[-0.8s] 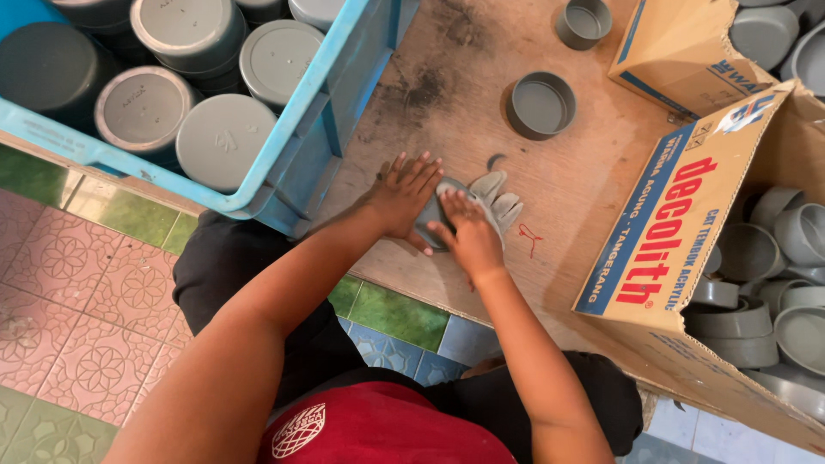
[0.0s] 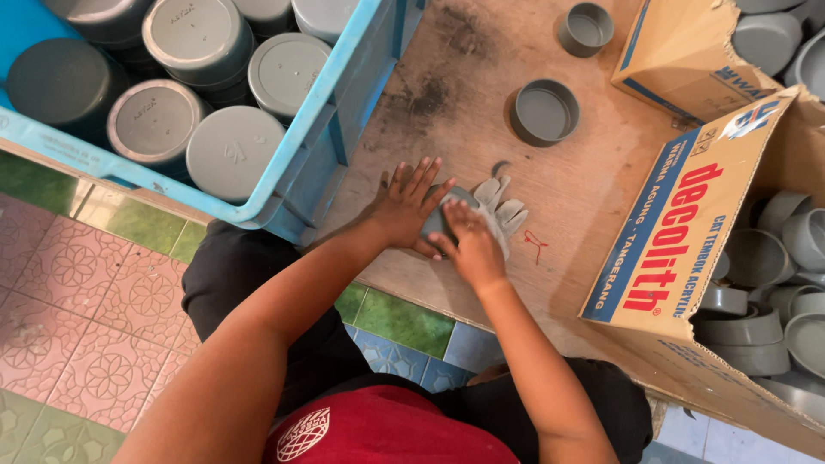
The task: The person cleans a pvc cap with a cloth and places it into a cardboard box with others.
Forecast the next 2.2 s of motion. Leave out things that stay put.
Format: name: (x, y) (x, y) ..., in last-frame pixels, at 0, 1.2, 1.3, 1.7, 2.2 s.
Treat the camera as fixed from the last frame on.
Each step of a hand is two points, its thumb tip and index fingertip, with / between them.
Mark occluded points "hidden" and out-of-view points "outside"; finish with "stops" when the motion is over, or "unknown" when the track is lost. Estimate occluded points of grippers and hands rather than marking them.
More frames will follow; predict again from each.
left hand: (431, 260)/(453, 180) (436, 257)/(435, 180) (437, 260)/(435, 183) (439, 257)/(424, 185) (436, 263)/(427, 189)
right hand: (430, 237)/(445, 204) (431, 237)/(441, 209) (434, 232)/(447, 204) (429, 243)/(446, 213) (428, 262)/(438, 223)

